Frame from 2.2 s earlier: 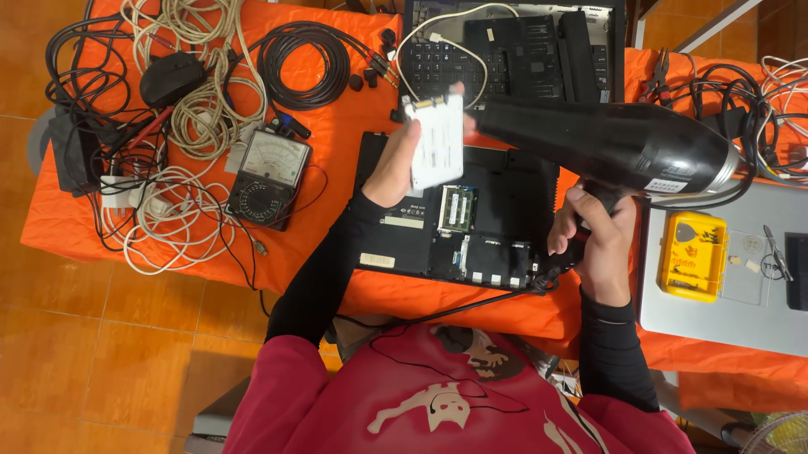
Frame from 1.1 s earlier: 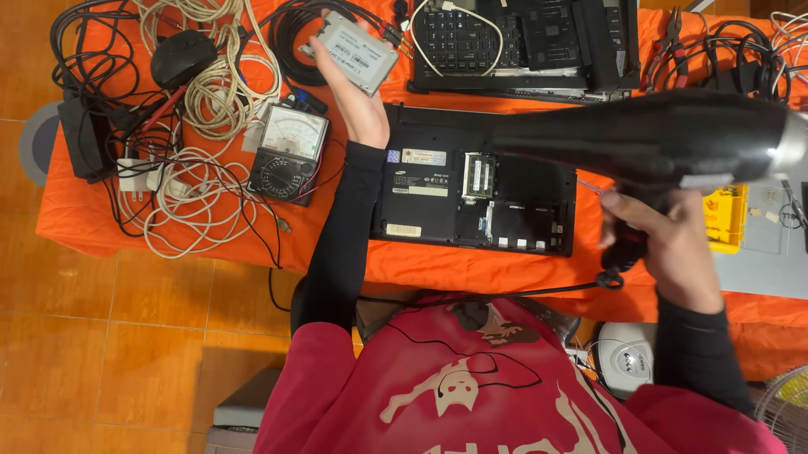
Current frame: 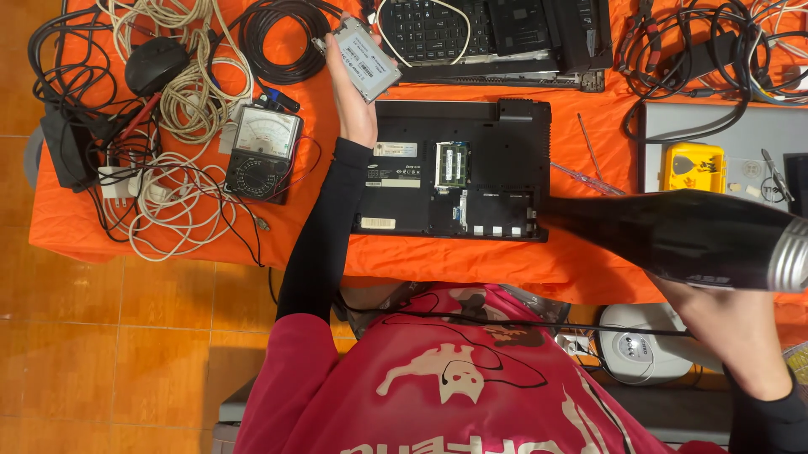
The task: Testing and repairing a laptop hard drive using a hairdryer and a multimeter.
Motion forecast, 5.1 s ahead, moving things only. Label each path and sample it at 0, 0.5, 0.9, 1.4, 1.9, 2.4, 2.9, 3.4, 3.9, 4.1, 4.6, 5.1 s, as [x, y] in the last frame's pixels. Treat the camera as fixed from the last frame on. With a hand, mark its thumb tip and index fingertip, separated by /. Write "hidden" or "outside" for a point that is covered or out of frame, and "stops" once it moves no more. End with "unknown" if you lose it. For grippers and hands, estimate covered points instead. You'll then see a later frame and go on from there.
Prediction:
black hair dryer: [694, 237] [688, 239] [681, 232] [688, 238] [661, 247] [641, 237] [613, 242] [648, 226] [652, 220] [633, 237] [595, 240] [579, 241]
silver laptop drive with white label: [364, 59] [363, 64] [362, 64] [363, 75] [368, 78] [374, 81] [383, 82] hidden hidden hidden [388, 93] [381, 90]
left hand: [326, 51]/[351, 23] [326, 53]/[349, 22] [326, 56]/[352, 28] [323, 64]/[352, 50] unknown
right hand: [651, 267]/[663, 241] [645, 267]/[654, 241] [650, 262]/[654, 239] [651, 265]/[655, 236] [645, 275]/[640, 240] [629, 272]/[622, 239] [613, 270]/[602, 240] [630, 261]/[622, 229] [629, 255]/[625, 225] [625, 272]/[616, 239] [587, 268]/[582, 237] [572, 271]/[566, 239]

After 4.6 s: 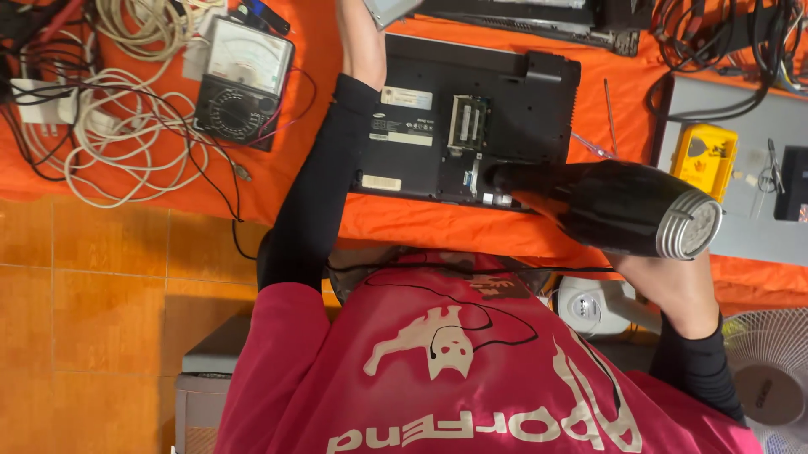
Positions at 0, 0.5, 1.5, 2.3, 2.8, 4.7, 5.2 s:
black hair dryer: [612, 207] [597, 206] [600, 215] [598, 217] [593, 219] [570, 218] [600, 240]
silver laptop drive with white label: [391, 8] [384, 2] [387, 0] outside outside [351, 26] [351, 26]
left hand: outside outside outside outside outside [438, 32]/[419, 40] unknown
right hand: [597, 235]/[600, 202] [583, 236]/[584, 204] [605, 261]/[619, 224] [626, 299]/[639, 270] [652, 256]/[672, 220] [573, 259]/[594, 231] [609, 284]/[626, 240]

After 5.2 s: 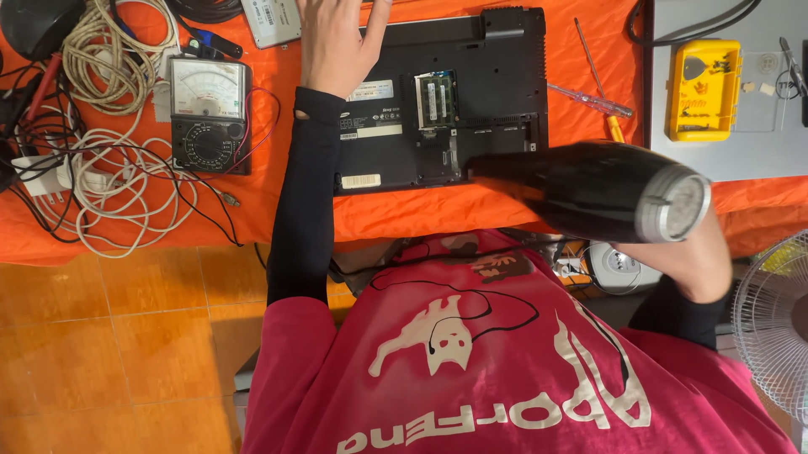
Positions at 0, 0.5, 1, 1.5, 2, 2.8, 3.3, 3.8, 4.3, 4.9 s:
black hair dryer: [593, 190] [703, 157] outside outside outside outside outside stops
silver laptop drive with white label: [273, 18] [273, 18] outside outside [78, 6] outside outside outside outside outside
right hand: [608, 237]/[620, 186] [654, 186]/[683, 158] [669, 54]/[674, 58] outside outside outside [410, 4]/outside [469, 0]/outside [471, 2]/outside [466, 8]/outside

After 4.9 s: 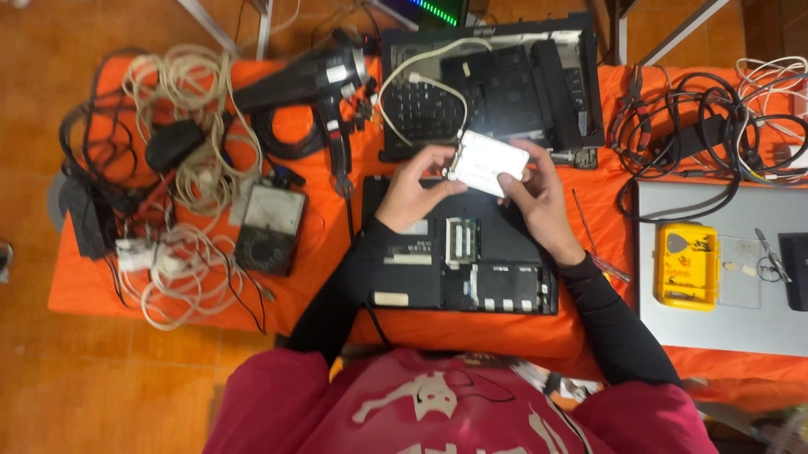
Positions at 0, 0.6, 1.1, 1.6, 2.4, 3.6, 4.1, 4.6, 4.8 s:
silver laptop drive with white label: [489, 164] [481, 157] [473, 162] [457, 179] [464, 201] stops
left hand: [464, 187]/[457, 156] [454, 173]/[453, 143] [451, 178]/[450, 142] [431, 174]/[452, 147] [460, 191]/[468, 160] [470, 211]/[475, 167] stops
right hand: [503, 179]/[512, 143] [489, 192]/[510, 131] [473, 211]/[505, 152] [470, 217]/[479, 177] [458, 235]/[483, 160] [464, 235]/[486, 167] stops

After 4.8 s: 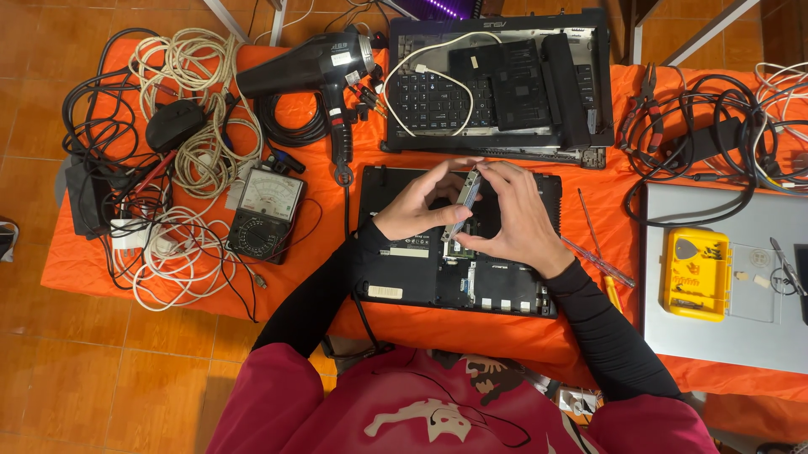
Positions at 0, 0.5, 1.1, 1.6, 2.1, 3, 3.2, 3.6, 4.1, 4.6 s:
silver laptop drive with white label: [462, 203] [462, 201] [461, 204] [467, 195] [471, 202] [426, 166] [431, 170] [432, 175] stops
left hand: [467, 215]/[477, 160] [466, 212]/[474, 160] [467, 217]/[473, 160] [468, 228]/[473, 159] [470, 234]/[476, 156] [423, 158]/[426, 127] [433, 165]/[434, 134] [436, 169]/[439, 138] [433, 169]/[437, 138] [438, 175]/[430, 128]
right hand: [457, 236]/[482, 166] [457, 235]/[482, 161] [457, 235]/[480, 165] [461, 224]/[478, 167] [461, 230]/[485, 171] [464, 217]/[467, 197] [463, 218]/[466, 197] [461, 221]/[463, 201] [463, 227]/[466, 206] [596, 259]/[605, 252]

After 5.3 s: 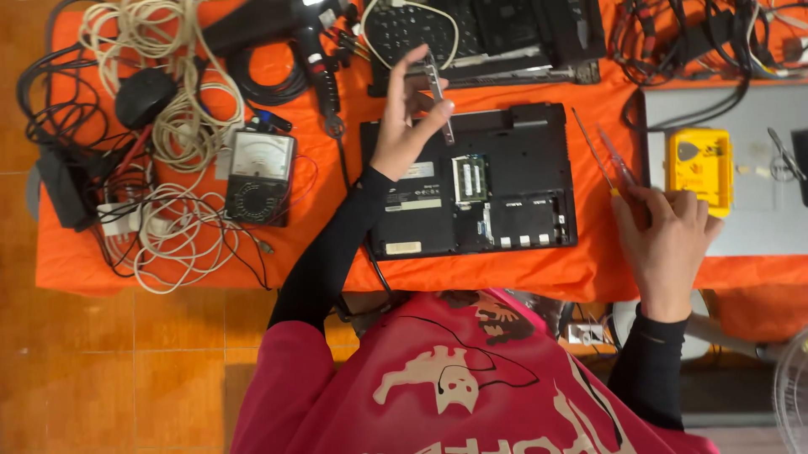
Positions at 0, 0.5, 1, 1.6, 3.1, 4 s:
silver laptop drive with white label: [439, 97] [440, 93] [439, 94] [421, 69] [410, 174] [410, 174]
yellow-handled screwdriver: [619, 202] [651, 191] outside outside [577, 155] [579, 173]
translucent red tester screwdriver: [620, 165] [614, 147] stops
red and black multimeter probes: [134, 148] [134, 148] [134, 148] [134, 148] hidden [121, 132]
left hand: [448, 106]/[420, 48] [453, 113]/[419, 48] [445, 96]/[422, 46] [392, 70]/[400, 37] [369, 171]/[342, 142] [127, 149]/[94, 146]
right hand: [619, 209]/[634, 206] [639, 193]/[652, 196] outside outside [582, 176]/[567, 161] [584, 184]/[578, 162]

